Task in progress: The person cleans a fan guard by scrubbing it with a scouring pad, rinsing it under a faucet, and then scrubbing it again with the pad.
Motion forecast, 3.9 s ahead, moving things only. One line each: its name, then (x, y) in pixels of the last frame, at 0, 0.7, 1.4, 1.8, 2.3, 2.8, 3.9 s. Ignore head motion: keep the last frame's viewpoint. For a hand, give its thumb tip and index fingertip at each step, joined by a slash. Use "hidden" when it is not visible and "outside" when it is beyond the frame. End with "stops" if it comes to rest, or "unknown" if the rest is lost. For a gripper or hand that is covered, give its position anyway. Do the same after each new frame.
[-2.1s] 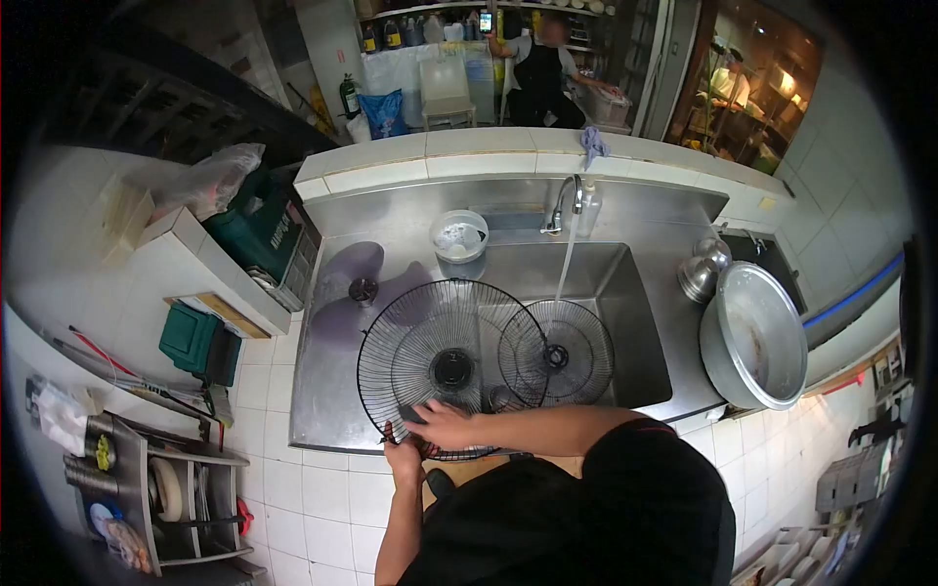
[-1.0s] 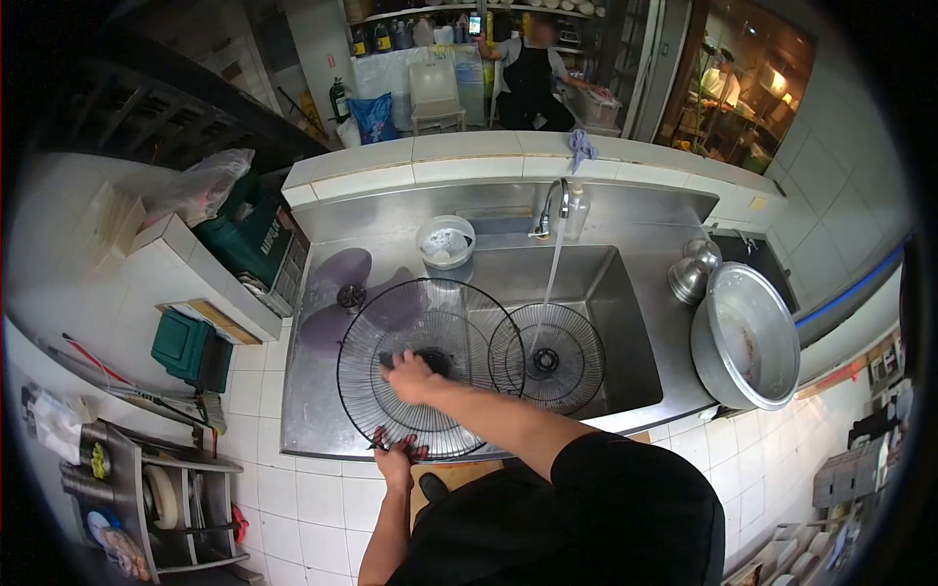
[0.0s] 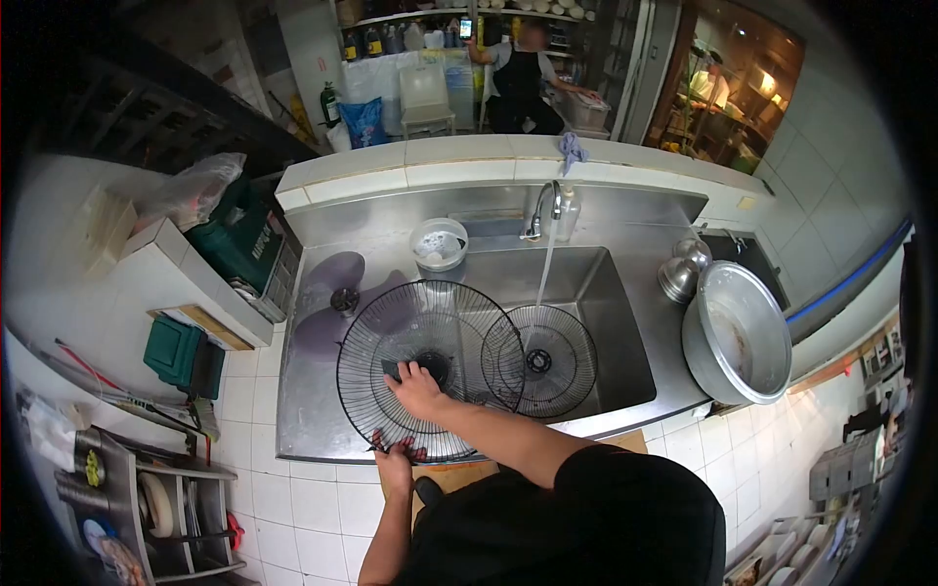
dark scouring pad: (393, 369) (454, 400) stops
right hand: (401, 392)/(384, 375) (474, 417)/(446, 407) stops

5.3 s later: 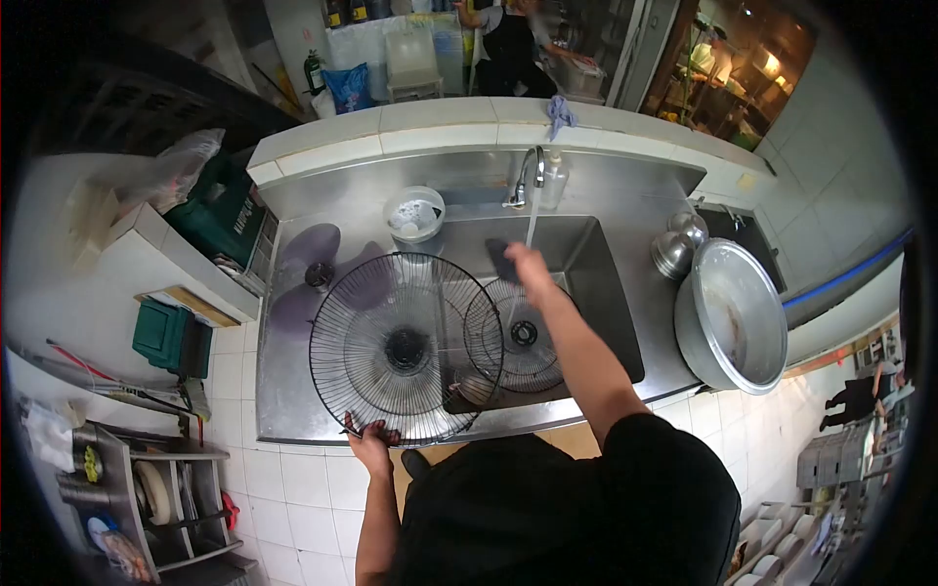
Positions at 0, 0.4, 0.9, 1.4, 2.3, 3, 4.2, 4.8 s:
large black wire fan guard: (406, 349) (403, 351) (403, 351) (406, 350) (410, 347) (415, 348) (423, 346) (427, 343)
dark scouring pad: (501, 259) (532, 233) (495, 252) (398, 219) (368, 373) (390, 366) (388, 382) (402, 333)
left hand: (371, 423)/(346, 409) (370, 426)/(343, 414) (355, 424)/(368, 423) (345, 413)/(339, 404) (357, 406)/(348, 397) (370, 413)/(358, 405) (372, 407)/(371, 402) (378, 407)/(376, 402)
right hand: (506, 243)/(499, 241) (536, 213)/(524, 220) (502, 226)/(490, 237) (396, 224)/(394, 217) (383, 394)/(366, 388) (403, 376)/(398, 367) (399, 397)/(388, 387) (409, 359)/(395, 343)

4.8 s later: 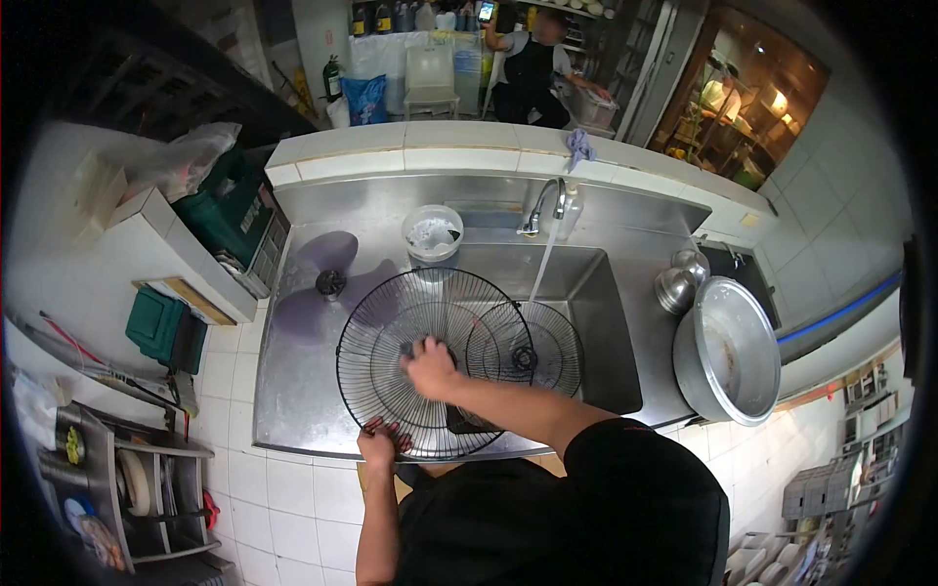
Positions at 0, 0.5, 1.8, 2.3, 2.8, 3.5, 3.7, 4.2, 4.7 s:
dark scouring pad: (412, 350) (406, 402) (451, 230) (425, 313) (404, 389) (416, 331) (373, 371) (399, 413) (418, 403)
left hand: (381, 422)/(379, 416) (382, 421)/(382, 418) (376, 434)/(373, 435) (379, 433)/(382, 430) (382, 437)/(376, 430) (373, 419)/(362, 404) stops
right hand: (417, 377)/(403, 359) (414, 421)/(402, 407) (453, 231)/(455, 224) (408, 228)/(416, 223) (416, 407)/(399, 397) (408, 349)/(404, 334) (383, 388)/(369, 375) (415, 432)/(395, 422) (432, 424)/(413, 417)

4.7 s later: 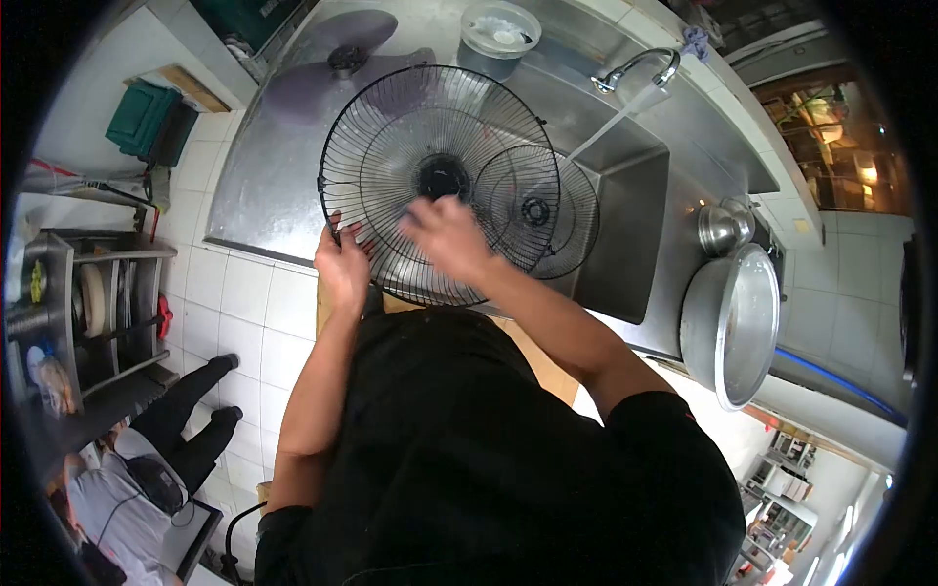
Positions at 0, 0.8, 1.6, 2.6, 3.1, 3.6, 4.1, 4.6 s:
dark scouring pad: (412, 217) (443, 145) (404, 186) (427, 112) (488, 13) (485, 8) (434, 129) (350, 215)
left hand: (346, 225)/(343, 209) (362, 236)/(363, 230) (366, 248)/(363, 230) (369, 254)/(371, 237) (381, 254)/(385, 251) (351, 229)/(351, 219) (363, 248)/(355, 214) (356, 244)/(345, 211)
right hand: (420, 248)/(400, 233) (434, 160)/(435, 143) (412, 203)/(404, 190) (413, 146)/(408, 129) (481, 12)/(491, 2) (468, 15)/(479, 1) (424, 144)/(424, 125) (364, 240)/(346, 219)

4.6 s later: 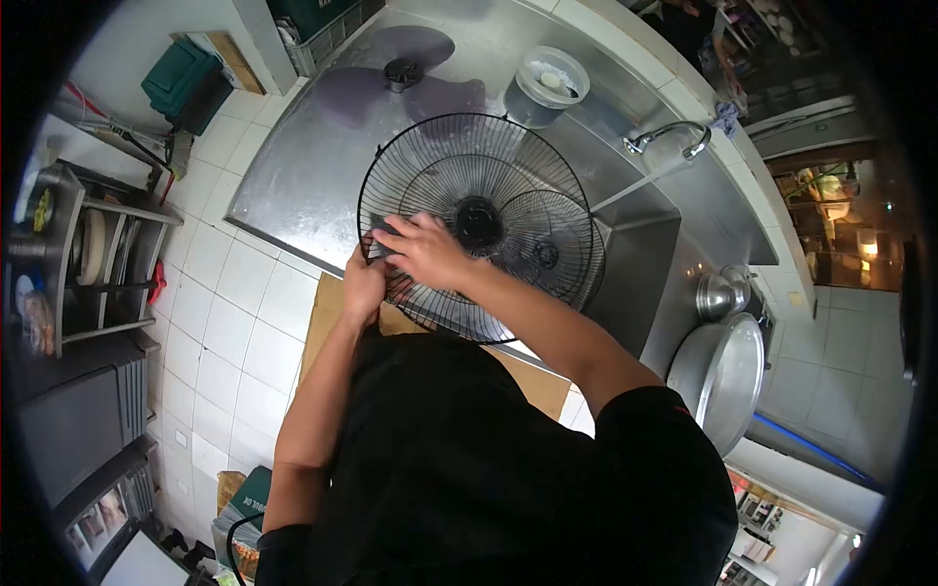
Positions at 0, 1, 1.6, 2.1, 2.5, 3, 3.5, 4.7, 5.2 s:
large black wire fan guard: (478, 226) (475, 204) (474, 216) (472, 215) (463, 199) (463, 212) (462, 212) (458, 210) (457, 204)
dark scouring pad: (383, 229) (462, 206) (439, 242) (432, 261) (414, 280) (433, 253) (510, 187) (503, 155) (457, 194)
left hand: (380, 257)/(375, 223) (391, 238)/(382, 196) (386, 251)/(373, 210) (381, 250)/(367, 210) (373, 245)/(357, 209) (370, 250)/(356, 220) (368, 252)/(356, 222) (465, 248)/(433, 191) (466, 250)/(428, 194)
right hand: (391, 256)/(378, 231) (453, 235)/(446, 211) (434, 259)/(434, 230) (431, 275)/(428, 249) (412, 297)/(409, 267) (433, 279)/(422, 258) (494, 208)/(500, 185) (496, 163)/(498, 145) (452, 216)/(450, 197)

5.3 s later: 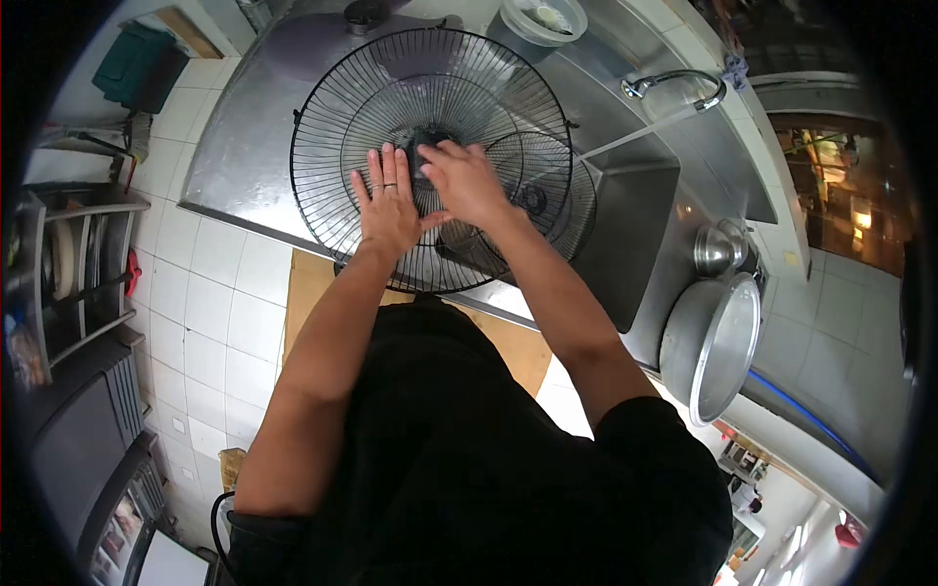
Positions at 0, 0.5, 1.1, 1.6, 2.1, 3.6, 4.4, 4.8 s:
large black wire fan guard: (431, 155) (428, 173) (425, 174) (427, 169) (430, 161) (420, 145) (403, 134) (400, 144)
dark scouring pad: (427, 151) (462, 101) (481, 82) (434, 68) (336, 116) (504, 161) (479, 44) outside
left hand: (445, 210)/(396, 149) (445, 232)/(397, 163) (441, 238)/(393, 163) (441, 241)/(401, 161) (446, 240)/(405, 162) (458, 211)/(402, 148) (461, 204)/(404, 143) (464, 206)/(397, 158)
right hand: (430, 161)/(427, 139) (465, 120)/(464, 95) (464, 104)/(464, 81) (398, 93)/(397, 72) (342, 140)/(324, 122) (493, 187)/(494, 158) (476, 53)/(480, 34) outside

